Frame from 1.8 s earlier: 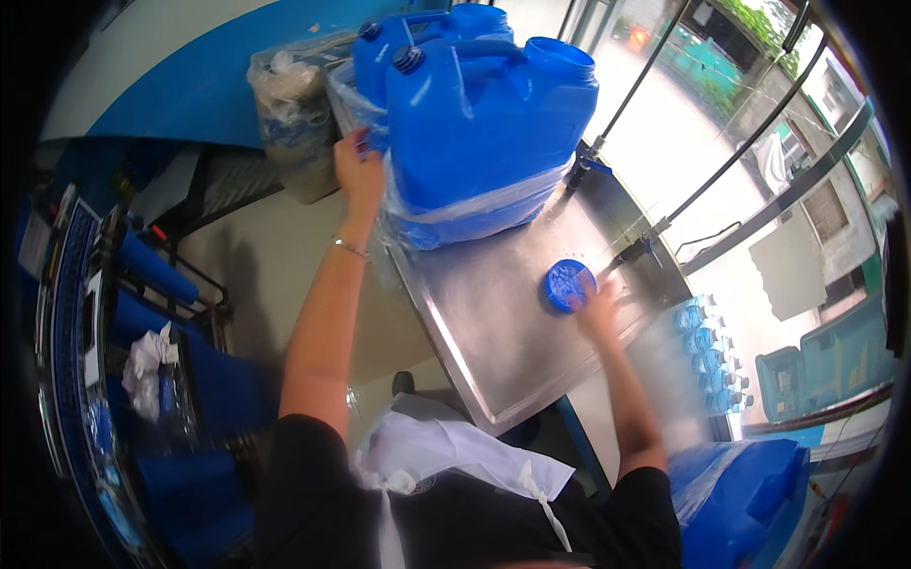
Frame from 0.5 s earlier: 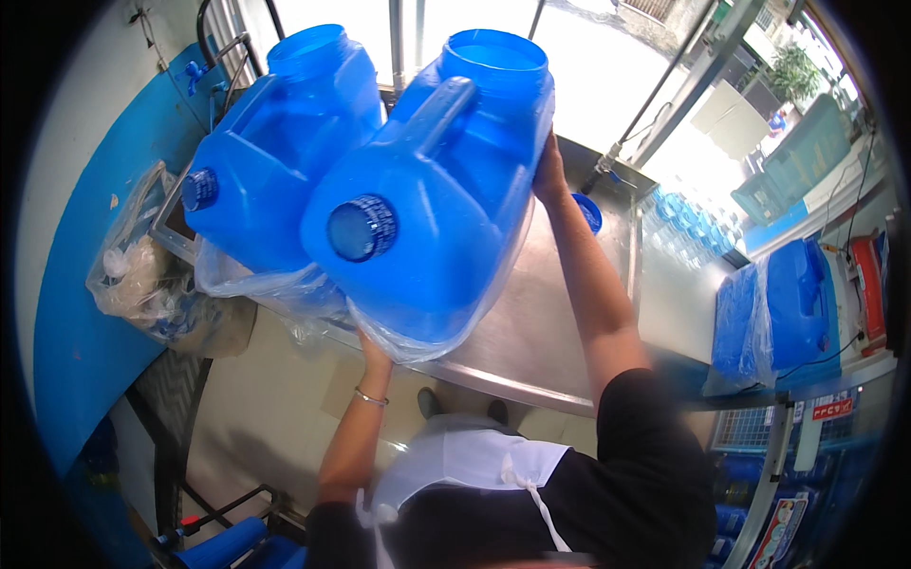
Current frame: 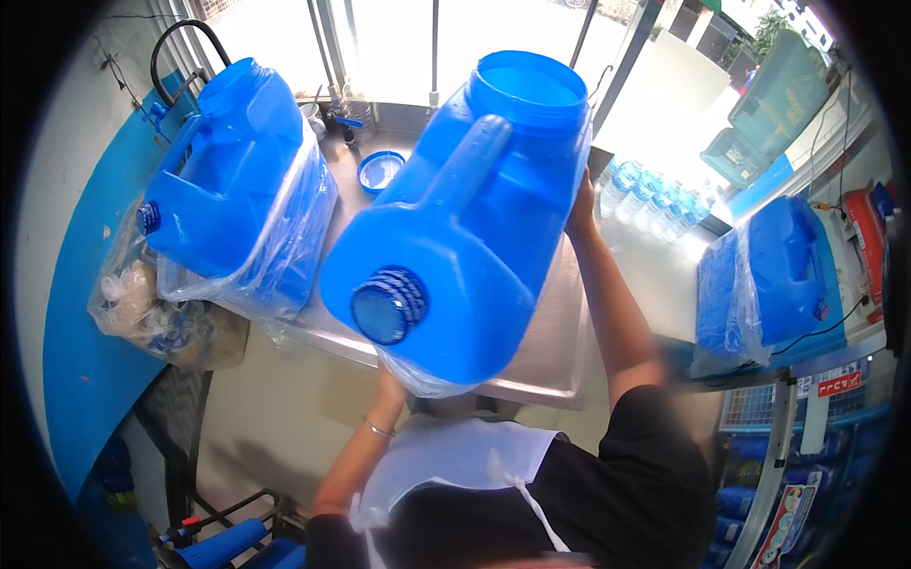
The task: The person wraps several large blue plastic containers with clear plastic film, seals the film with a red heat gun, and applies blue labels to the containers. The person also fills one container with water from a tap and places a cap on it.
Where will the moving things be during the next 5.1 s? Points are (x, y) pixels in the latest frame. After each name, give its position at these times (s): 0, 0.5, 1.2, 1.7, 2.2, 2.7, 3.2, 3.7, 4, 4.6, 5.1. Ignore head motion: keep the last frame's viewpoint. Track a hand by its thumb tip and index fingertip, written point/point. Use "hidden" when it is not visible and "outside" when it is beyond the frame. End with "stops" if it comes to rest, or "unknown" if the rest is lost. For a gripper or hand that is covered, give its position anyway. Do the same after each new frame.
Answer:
large blue water container in plastic wrap: (463, 228) (527, 227) (564, 243) stops
large blue water container in plastic wrap: (239, 192) (239, 192) (239, 192) (241, 194) (233, 197) (339, 186) (354, 188) (245, 203) (221, 218) (275, 215) (344, 192)
blue screw cap with white liner: (382, 172) (382, 172) (382, 172) (382, 172) (405, 173) hidden hidden hidden hidden hidden hidden
blue plastic seal strip: hidden hidden hidden hidden hidden hidden hidden (244, 254) (244, 254) (244, 254) (248, 228)
left hand: (398, 347)/(394, 333) (449, 355)/(451, 339) (418, 355)/(411, 330) (177, 221)/(138, 191) (187, 212)/(159, 175) (198, 213)/(204, 152) (222, 202)/(228, 137) (238, 198)/(214, 139) (275, 289)/(256, 259) (279, 372)/(274, 355) (273, 235)/(273, 237)
right hand: (581, 158)/(556, 150) (564, 151)/(557, 152) (667, 154)/(658, 143) (360, 261)/(354, 236) (402, 214)/(399, 186) (455, 144)/(453, 130) (462, 108)/(463, 103) (464, 108)/(472, 84) (227, 174)/(236, 120) (223, 207)/(227, 157) (326, 211)/(331, 183)

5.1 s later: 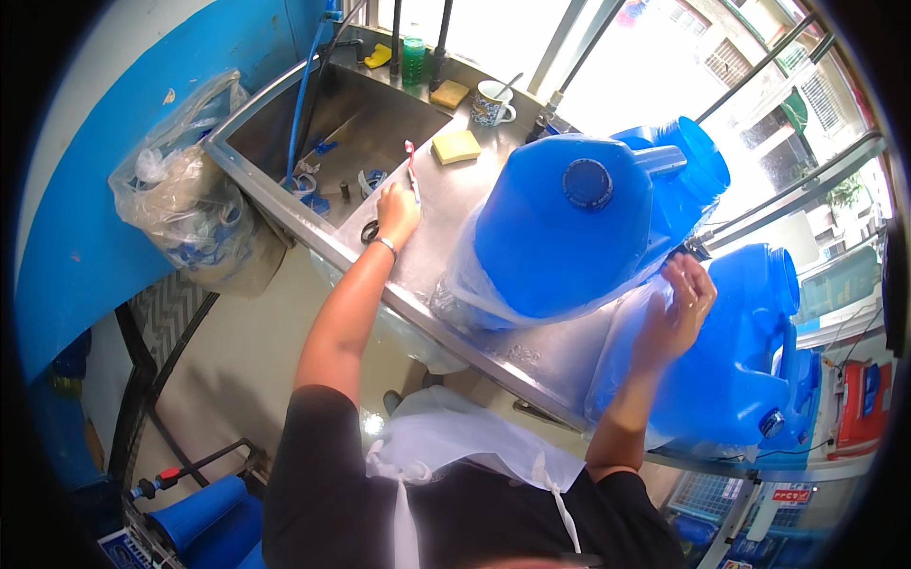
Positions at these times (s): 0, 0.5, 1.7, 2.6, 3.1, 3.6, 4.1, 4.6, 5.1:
large blue water container in plastic wrap: (576, 228) (576, 228) (576, 228) (267, 123) (228, 110) (237, 46) (312, 47) (367, 57) (480, 148)
black-handled scissors: (373, 229) (415, 191) (457, 184) (444, 179) stops
blue plastic seal strip: (402, 185) (410, 159) (442, 152) (427, 155) (419, 156) stops
left hand: (413, 200)/(410, 203) (400, 150)/(409, 156) (430, 142)/(433, 145) (279, 243)/(284, 234) (114, 171)/(133, 156) (121, 56)/(120, 32) outside outside (320, 244)/(331, 244)
right hand: (653, 285)/(666, 264) (701, 275)/(708, 257) (687, 216)/(692, 208) (220, 86)/(251, 9) (300, 124)/(314, 109) (305, 101)/(300, 101) (355, 141)/(338, 140) (470, 175)/(442, 167) (615, 104)/(634, 86)

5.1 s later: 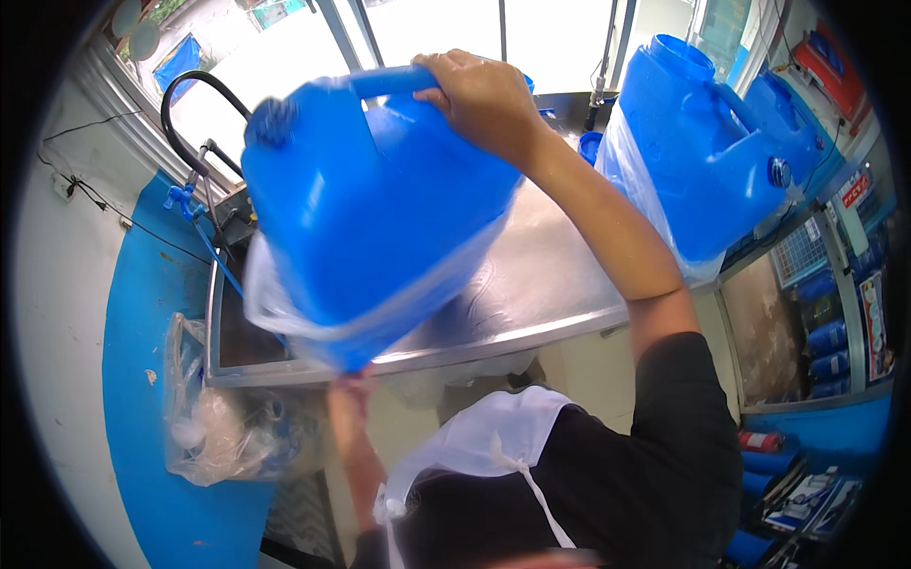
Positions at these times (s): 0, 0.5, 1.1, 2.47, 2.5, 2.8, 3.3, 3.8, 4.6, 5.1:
large blue water container in plastic wrap: (377, 213) (475, 211) (487, 208) (573, 183) stops
black-handled scissors: (379, 248) (379, 248) (379, 248) (362, 255) (366, 253) (389, 246) (384, 244) (350, 293) (402, 207) (386, 236)
red and white toothbrush: (353, 269) (353, 269) (353, 269) (353, 269) (353, 269) (353, 269) (353, 269) (353, 269) (399, 211) (378, 227)
blue plastic seal strip: (353, 248) (353, 248) (353, 248) (353, 248) (353, 248) (353, 248) (359, 237) (326, 294) (259, 342) (252, 361)
left hand: (350, 374)/(357, 366) (426, 345)/(409, 319) (519, 314)/(496, 276) (397, 399)/(394, 374) (377, 405)/(374, 381) (296, 407)/(294, 387) (335, 309)/(334, 277) (336, 292)/(331, 290) (254, 343)/(253, 336) (249, 361)/(248, 356)
right hand: (422, 90)/(420, 63) (557, 46)/(565, 33) (523, 121)/(518, 113) (377, 255)/(368, 244) (373, 251)/(365, 239) (393, 234)/(394, 224) (401, 244)/(394, 234) (364, 298)/(356, 284) (420, 219)/(427, 211) (353, 245)/(338, 230)

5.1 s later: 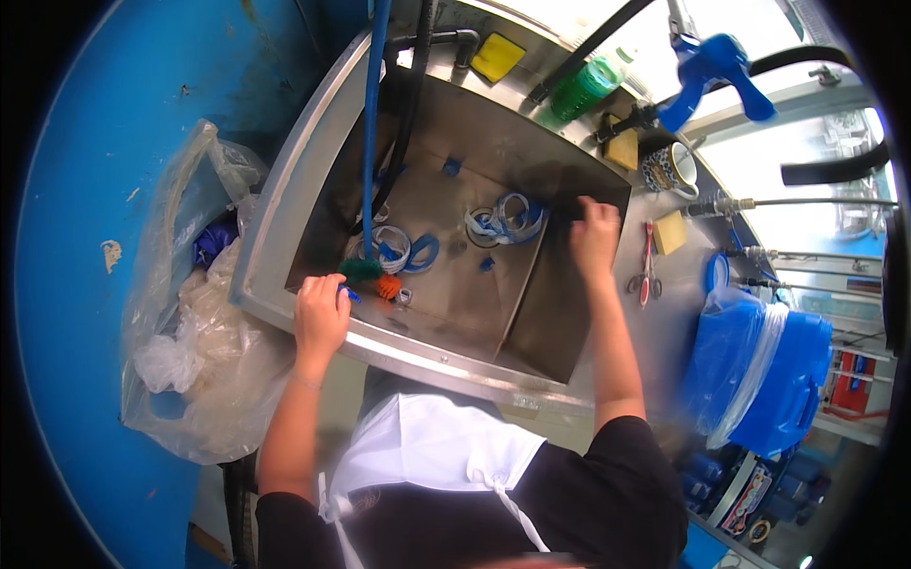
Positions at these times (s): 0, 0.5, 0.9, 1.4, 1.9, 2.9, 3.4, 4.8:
blue plastic seal strip: (349, 294) (348, 301) (342, 290) (172, 362) hidden hidden hidden hidden
bunch of blue and white seal scraps: (504, 222) (498, 223) (490, 225) (391, 187) (225, 376) (195, 392) stops
bunch of blue and white seal scraps: (404, 252) (404, 252) (404, 252) (404, 252) (404, 252) (404, 252) (404, 252) (339, 244)
left hand: (345, 294)/(343, 282) (347, 305)/(340, 289) (338, 297)/(336, 279) (191, 369)/(163, 358) (236, 433)/(224, 419) (196, 330)/(195, 311) (346, 316)/(355, 298) (243, 370)/(230, 361)
right hand: (582, 226)/(586, 200) (488, 227)/(509, 208) (478, 221)/(490, 207) (377, 195)/(365, 168) (244, 386)/(225, 378) (368, 218)/(363, 205) (487, 220)/(489, 201) (351, 231)/(337, 211)

